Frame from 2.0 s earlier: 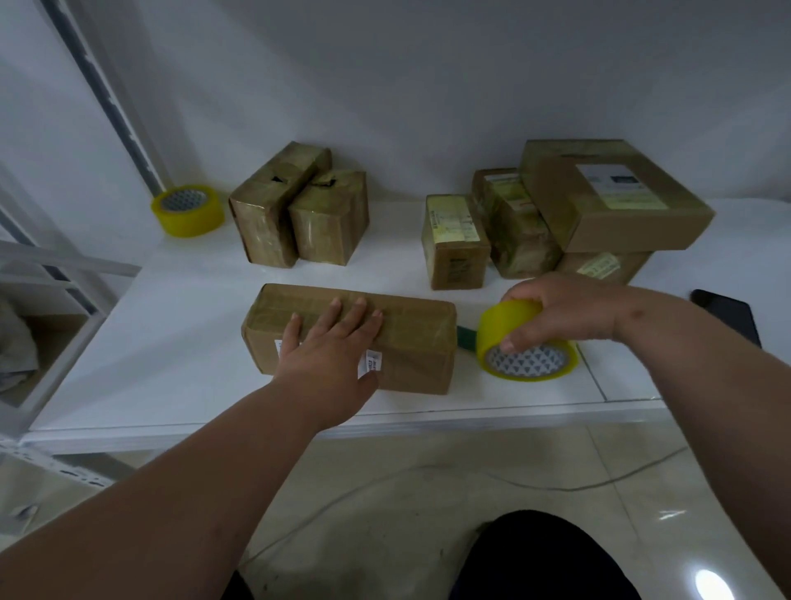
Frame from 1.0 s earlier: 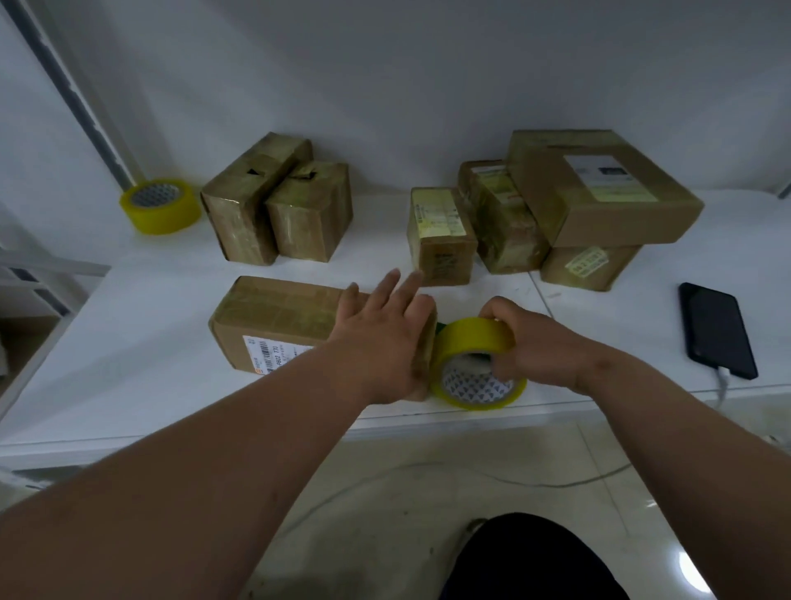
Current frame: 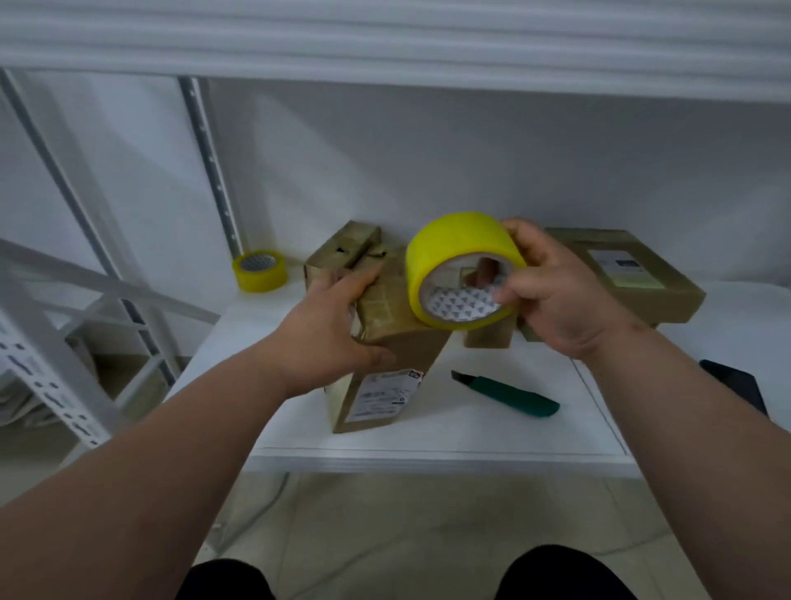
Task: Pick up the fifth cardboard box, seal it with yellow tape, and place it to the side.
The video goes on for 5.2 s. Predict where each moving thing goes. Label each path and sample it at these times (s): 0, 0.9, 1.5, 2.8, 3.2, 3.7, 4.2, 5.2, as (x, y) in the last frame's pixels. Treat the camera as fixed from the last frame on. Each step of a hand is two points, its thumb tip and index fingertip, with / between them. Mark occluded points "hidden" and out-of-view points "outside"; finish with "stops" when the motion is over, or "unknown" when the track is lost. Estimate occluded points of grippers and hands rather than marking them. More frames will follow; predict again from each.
long cardboard box with white label: (386, 344) (377, 333) (374, 403) (362, 402) (365, 401) (363, 400) (361, 395) (342, 370)
yellow tape roll: (465, 271) (408, 261) (367, 349) (479, 366) (493, 370) (485, 380) (482, 396) (471, 356)
left hand: (395, 360)/(389, 257) (360, 342)/(336, 250) (305, 431)/(303, 360) (293, 437)/(286, 365) (293, 435)/(287, 365) (291, 434)/(285, 363) (365, 441)/(356, 364) (432, 386)/(429, 301)
right hand: (496, 299)/(478, 249) (410, 302)/(399, 265) (363, 365)/(369, 308) (497, 351)/(450, 336) (508, 381)/(469, 360) (484, 384)/(446, 362) (493, 405)/(454, 372) (470, 379)/(466, 327)

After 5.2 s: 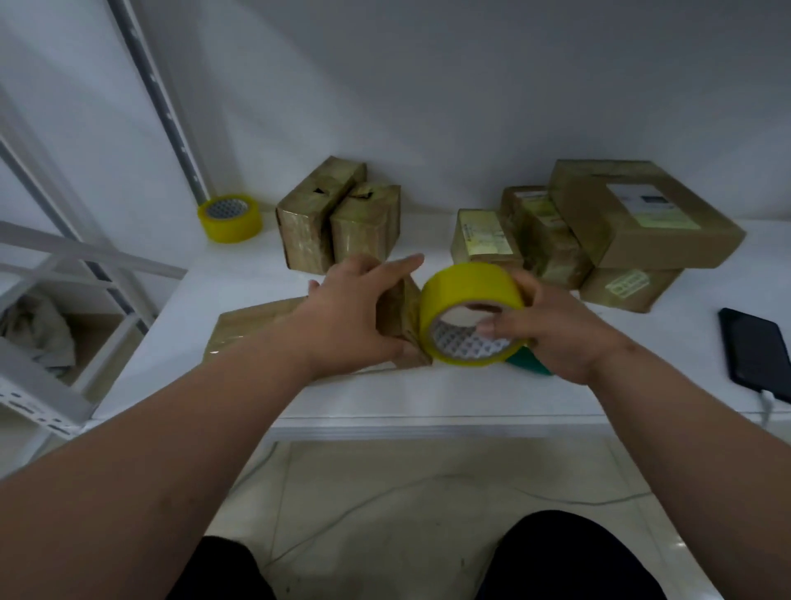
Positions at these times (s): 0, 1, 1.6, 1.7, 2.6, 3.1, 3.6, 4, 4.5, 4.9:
long cardboard box with white label: (315, 334) (294, 336) (326, 336) (327, 338) (287, 353) (389, 376) (368, 368) stops
yellow tape roll: (472, 314) (485, 263) (431, 286) (428, 288) (355, 278) (313, 320) (401, 324) (458, 305) (469, 312) (495, 333)
left hand: (425, 351)/(421, 248) (325, 324)/(308, 215) (320, 330)/(336, 191) (339, 329)/(356, 208) (295, 328)/(319, 198) (318, 394)/(315, 312) (296, 405)/(277, 315) (294, 406)/(279, 322) (291, 405)/(278, 321) (289, 405)/(268, 309)
right hand: (470, 342)/(465, 278) (464, 278)/(458, 212) (425, 272)/(406, 218) (420, 275)/(401, 220) (383, 304)/(367, 244) (334, 335)/(342, 296) (403, 328)/(388, 275) (480, 294)/(419, 262) (469, 301)/(452, 275) (498, 326)/(456, 307)

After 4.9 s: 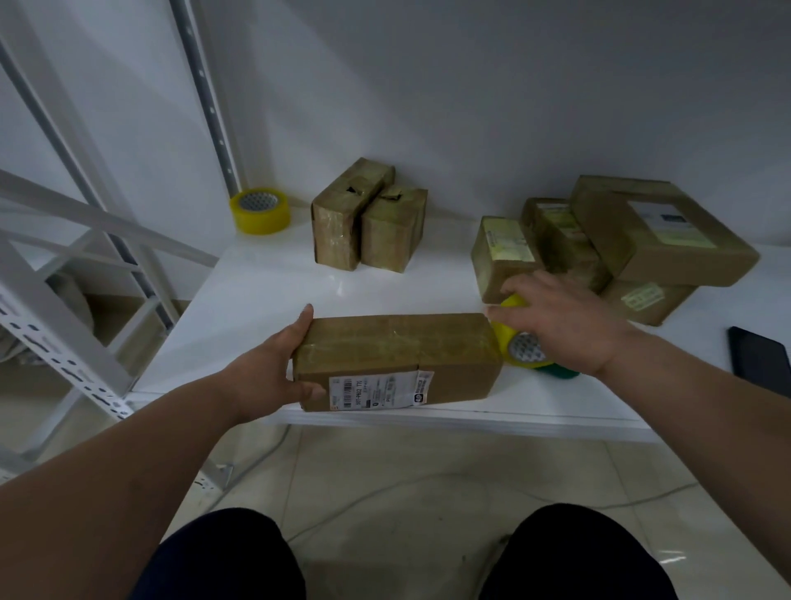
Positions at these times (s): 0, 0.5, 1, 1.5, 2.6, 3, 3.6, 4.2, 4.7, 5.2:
long cardboard box with white label: (397, 361) (400, 360) (399, 360) (402, 354) (401, 358) (389, 362) (451, 336) (401, 330) (385, 330) (401, 325)
yellow tape roll: (524, 333) (522, 326) (520, 342) (539, 333) (519, 335) (525, 344) (552, 218) (515, 208) (509, 300) (478, 248)
left hand: (325, 389)/(309, 298) (324, 382)/(343, 321) (334, 384)/(348, 322) (394, 381)/(386, 310) (411, 367)/(393, 325) (453, 384)/(437, 307) (474, 340)/(463, 235) (424, 337)/(409, 225) (386, 342)/(379, 209) (363, 329)/(344, 241)
right hand: (525, 328)/(485, 307) (534, 338)/(493, 306) (515, 333)/(473, 307) (470, 381)/(434, 315) (529, 340)/(520, 276) (546, 351)/(538, 310) (562, 242)/(545, 202) (553, 253)/(525, 171) (530, 310)/(493, 224) (500, 236)/(503, 199)

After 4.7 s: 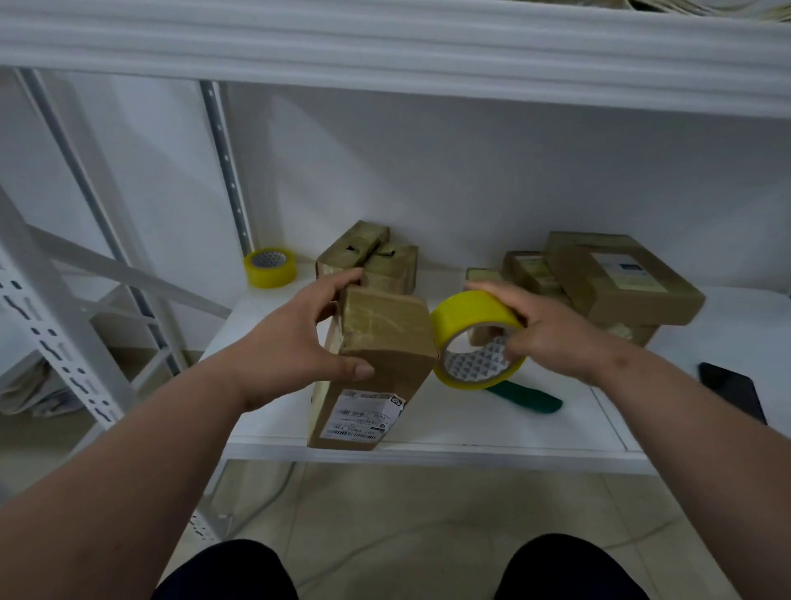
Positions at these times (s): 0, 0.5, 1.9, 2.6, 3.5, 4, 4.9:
long cardboard box with white label: (374, 366) (389, 363) (373, 400) (374, 398) (372, 397) (376, 392) (373, 390)
yellow tape roll: (477, 340) (448, 299) (420, 356) (486, 349) (485, 366) (471, 383) (491, 373)
left hand: (375, 375)/(369, 271) (357, 367)/(343, 296) (305, 436)/(306, 363) (306, 435)/(305, 362) (305, 434)/(286, 346) (307, 415)/(327, 351) (373, 418)/(362, 360)
right hand: (496, 349)/(460, 280) (465, 290)/(466, 261) (423, 355)/(408, 320) (511, 344)/(471, 315) (505, 370)/(472, 342) (485, 397)/(459, 361) (424, 425)/(399, 368)

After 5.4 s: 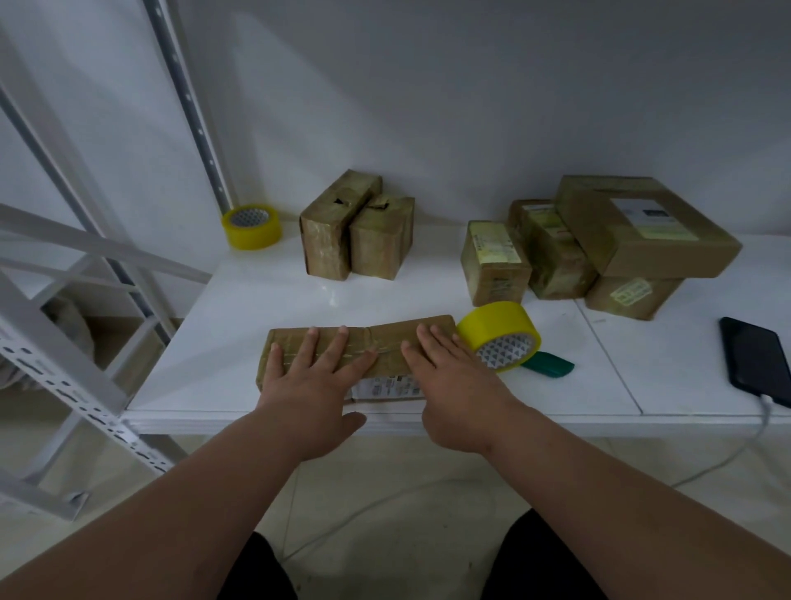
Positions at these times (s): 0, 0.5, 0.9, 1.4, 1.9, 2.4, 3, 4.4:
long cardboard box with white label: (368, 356) (349, 354) (334, 313) (336, 310) (319, 289) (319, 287) (314, 290) (312, 286)
yellow tape roll: (499, 336) (482, 364) (435, 361) (440, 385) (399, 375) (397, 373) (398, 374) (402, 378)
green utility knife: (545, 364) (545, 364) (545, 364) (545, 364) (545, 364) (545, 364) (469, 324) (375, 324)
left hand: (368, 406)/(374, 338) (319, 365)/(352, 328) (393, 371)/(390, 324) (380, 365)/(377, 322) (332, 338)/(333, 306) (360, 332)/(319, 304) (387, 348)/(319, 309) (390, 347)/(327, 306)
right hand: (428, 395)/(404, 332) (461, 353)/(462, 310) (426, 361)/(433, 320) (424, 371)/(428, 345) (402, 365)/(401, 336) (456, 349)/(446, 329) (484, 338)/(473, 316) (399, 319)/(388, 321)

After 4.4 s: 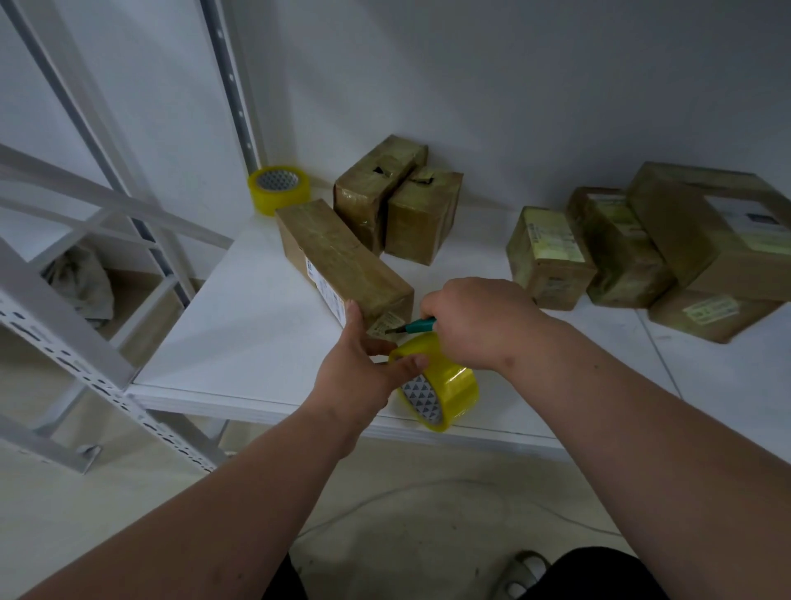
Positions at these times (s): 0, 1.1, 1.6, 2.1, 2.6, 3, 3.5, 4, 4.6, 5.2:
yellow tape roll: (435, 384) (437, 387) (439, 391) (441, 395) (442, 397) (466, 387) (465, 391) (455, 398) (355, 408) (282, 344)
green utility knife: (418, 327) (563, 370) stops
left hand: (429, 351)/(357, 292) (437, 364)/(375, 298) (438, 371)/(385, 300) (442, 373)/(399, 306) (394, 295)/(389, 266) (402, 315)/(387, 274) (436, 325)/(429, 302) (436, 345)/(433, 343) (326, 334)/(326, 356) (231, 360)/(235, 358)
right hand: (440, 317)/(426, 317) (423, 327)/(422, 337) (424, 332)/(421, 336) (428, 337)/(427, 336) (428, 340)/(429, 337) (453, 334)/(455, 329) (449, 336)/(455, 333) (436, 336)/(439, 344) (339, 385)/(360, 328) (372, 335)/(412, 271)

